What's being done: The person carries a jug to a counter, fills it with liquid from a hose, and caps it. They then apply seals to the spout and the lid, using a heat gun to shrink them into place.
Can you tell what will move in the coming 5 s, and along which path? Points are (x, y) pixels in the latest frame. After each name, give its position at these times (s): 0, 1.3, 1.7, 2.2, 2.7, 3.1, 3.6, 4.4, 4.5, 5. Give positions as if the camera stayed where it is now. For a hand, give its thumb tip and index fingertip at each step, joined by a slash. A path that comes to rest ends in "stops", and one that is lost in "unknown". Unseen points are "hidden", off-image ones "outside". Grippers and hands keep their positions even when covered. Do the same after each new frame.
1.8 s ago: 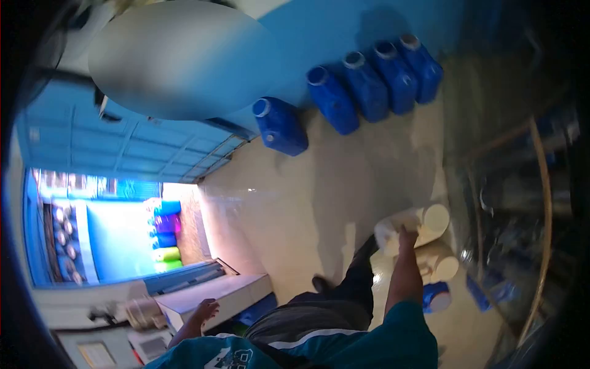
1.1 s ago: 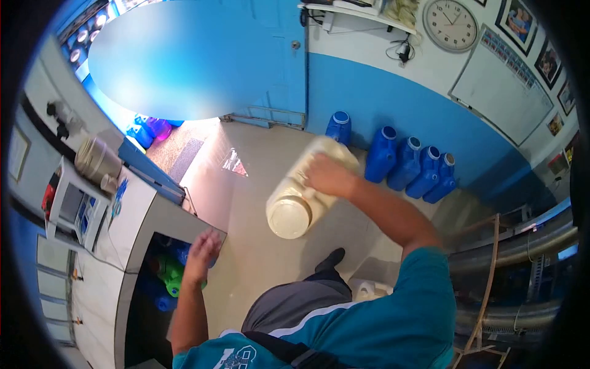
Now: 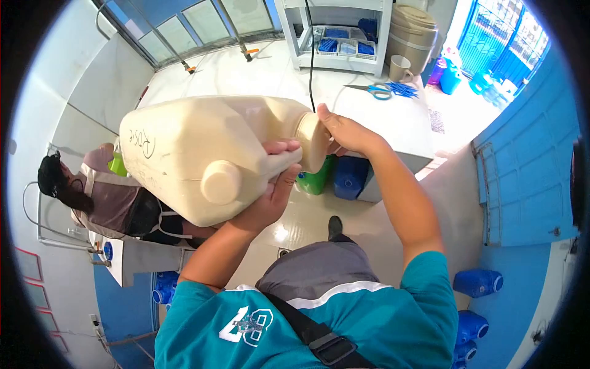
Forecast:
cream plastic jug marked Rosie: (212, 157) (185, 41) (199, 34) (210, 56) (203, 52) (202, 50) (204, 55) stops
round cream jug lid: (313, 142) (267, 60) (269, 57) (257, 48) (261, 43) (234, 27) (285, 85) (291, 90) stops
left hand: (295, 167)/(282, 146) (227, 54)/(229, 45) (181, 8)/(186, 10) (162, 14)/(169, 22) (199, 61)/(176, 58) (193, 60)/(176, 54) (236, 98)/(231, 94) (244, 94)/(237, 81) (243, 92)/(239, 81) (237, 84)/(236, 85)
right hand: (315, 110)/(320, 131) (264, 77)/(283, 47) (273, 62)/(278, 59) (250, 58)/(263, 49) (254, 48)/(265, 44) (236, 29)/(241, 25) (288, 98)/(286, 87) (282, 91)/(282, 77) (295, 79)/(296, 66) (329, 43)/(332, 39)

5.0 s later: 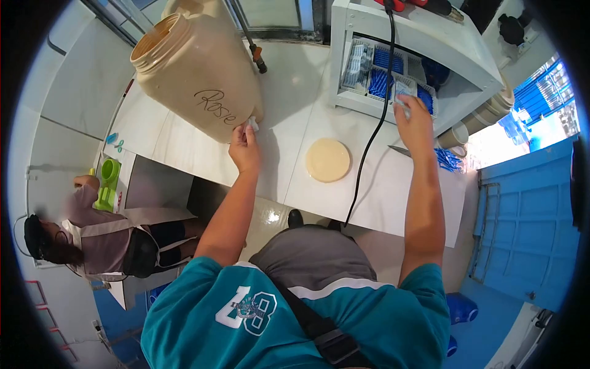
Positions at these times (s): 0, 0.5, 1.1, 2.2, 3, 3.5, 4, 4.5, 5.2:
blue shrink seal: hidden hidden hidden (315, 157) (316, 172) (262, 155) (244, 134) (250, 129) (250, 130)
red and black heat gun: (419, 4) (419, 4) (419, 4) (419, 4) (419, 4) (419, 4) outside outside (495, 92)
left hand: (249, 126)/(248, 123) (252, 129)/(247, 127) (259, 151)/(247, 141) (319, 162)/(315, 154) (308, 177)/(300, 171) (261, 159)/(261, 159) (250, 138)/(240, 139) (258, 135)/(245, 131) (253, 144)/(248, 138)
right hand: (397, 103)/(400, 96) (383, 73)/(390, 70) (386, 88)/(388, 87) (323, 175)/(322, 172) (329, 184)/(328, 186) (328, 142)/(337, 119) outside outside (474, 178)/(484, 96)

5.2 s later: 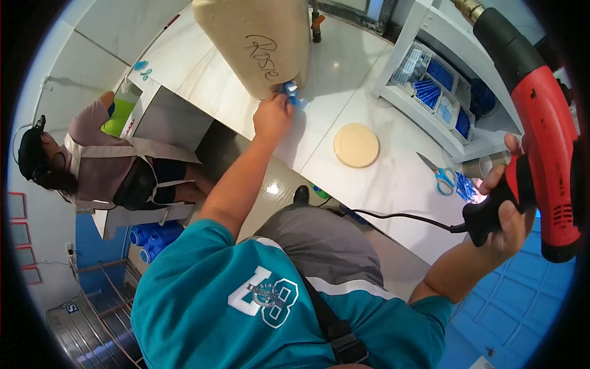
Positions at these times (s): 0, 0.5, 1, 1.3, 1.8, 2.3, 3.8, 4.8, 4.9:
red and black heat gun: (539, 138) (483, 131) (432, 127) (422, 131) (399, 130) (381, 124) (361, 122) (357, 116) (355, 115)
left hand: (289, 105)/(284, 98) (303, 98)/(283, 90) (300, 83)/(281, 83) (300, 83)/(287, 84) (297, 89)/(286, 84) (298, 84)/(287, 82) (294, 88)/(287, 86) stops
right hand: (508, 204)/(532, 137) (462, 184)/(476, 135) (417, 175)/(420, 153) (410, 175)/(411, 157) (391, 172)/(393, 154) (374, 166)/(376, 146) (356, 158)/(353, 140) (350, 149)/(347, 135) (349, 150)/(346, 135)

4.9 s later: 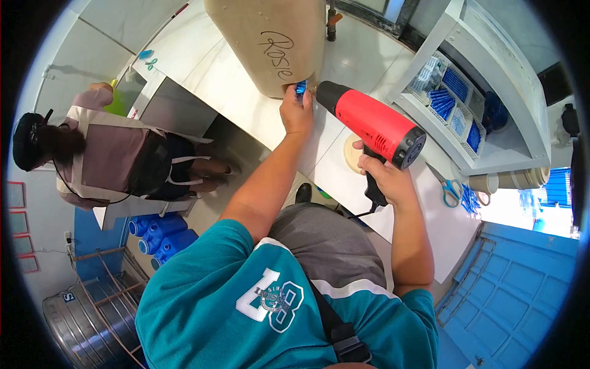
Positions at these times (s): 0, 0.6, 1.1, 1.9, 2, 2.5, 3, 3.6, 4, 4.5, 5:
red and black heat gun: (372, 125) (379, 124) (383, 123) (386, 127) (387, 127) (385, 122) (386, 123) (389, 117) (412, 137) (408, 138) (392, 139)
left hand: (307, 91)/(300, 84) (309, 88)/(299, 84) (310, 87)/(301, 84) (299, 98)/(298, 82) (297, 98)/(297, 82) (298, 97)/(297, 83) (299, 101)/(297, 87) (297, 95)/(295, 86) (308, 92)/(301, 85) stops
right hand: (363, 161)/(360, 144) (373, 155)/(369, 142) (375, 153)/(371, 141) (382, 159)/(375, 150) (383, 158)/(376, 148) (381, 156)/(374, 144) (381, 158)/(375, 145) (384, 151)/(378, 139) (404, 171)/(401, 152) (400, 174)/(398, 153) (385, 172)/(382, 157)

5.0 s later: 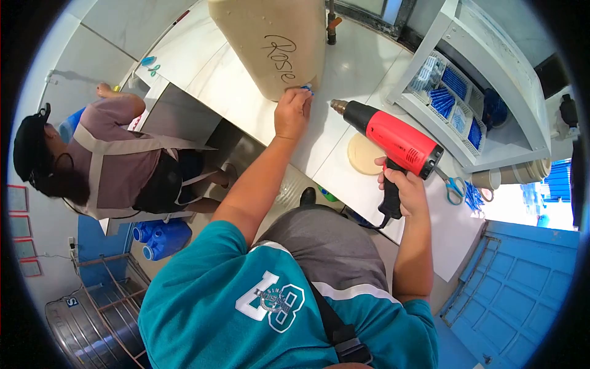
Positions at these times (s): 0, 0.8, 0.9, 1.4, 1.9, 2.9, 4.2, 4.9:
red and black heat gun: (394, 138) (555, 140) (561, 136) (523, 123) (515, 34) (499, 38) stops
left hand: (310, 98)/(310, 95) (296, 110)/(291, 99) (299, 109)/(294, 97) (308, 98)/(310, 90) (306, 99)/(310, 92) (304, 97)/(297, 92) (307, 96)/(304, 89) (305, 99)/(306, 90)
right hand: (388, 171)/(384, 156) (535, 181)/(532, 132) (541, 179)/(539, 129) (510, 157)/(506, 118) (514, 52)/(520, 51) (313, 99)/(316, 90) (312, 93)/(313, 93) (325, 86)/(325, 78)

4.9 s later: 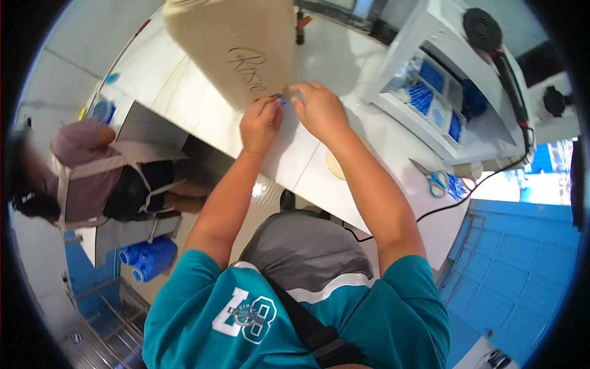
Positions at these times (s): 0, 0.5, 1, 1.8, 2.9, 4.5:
red and black heat gun: (489, 39) (485, 38) (536, 134) (357, 167) (357, 129) (505, 36)
left hand: (278, 109)/(279, 101) (277, 110)/(281, 104) (278, 110)/(282, 102) (278, 109)/(279, 99) (279, 109)/(280, 98) (261, 142)/(258, 130)
right hand: (299, 96)/(298, 87) (482, 53)/(500, 51) (524, 131)/(518, 110) (350, 199)/(355, 178) (353, 163)/(346, 154) (510, 51)/(517, 35)

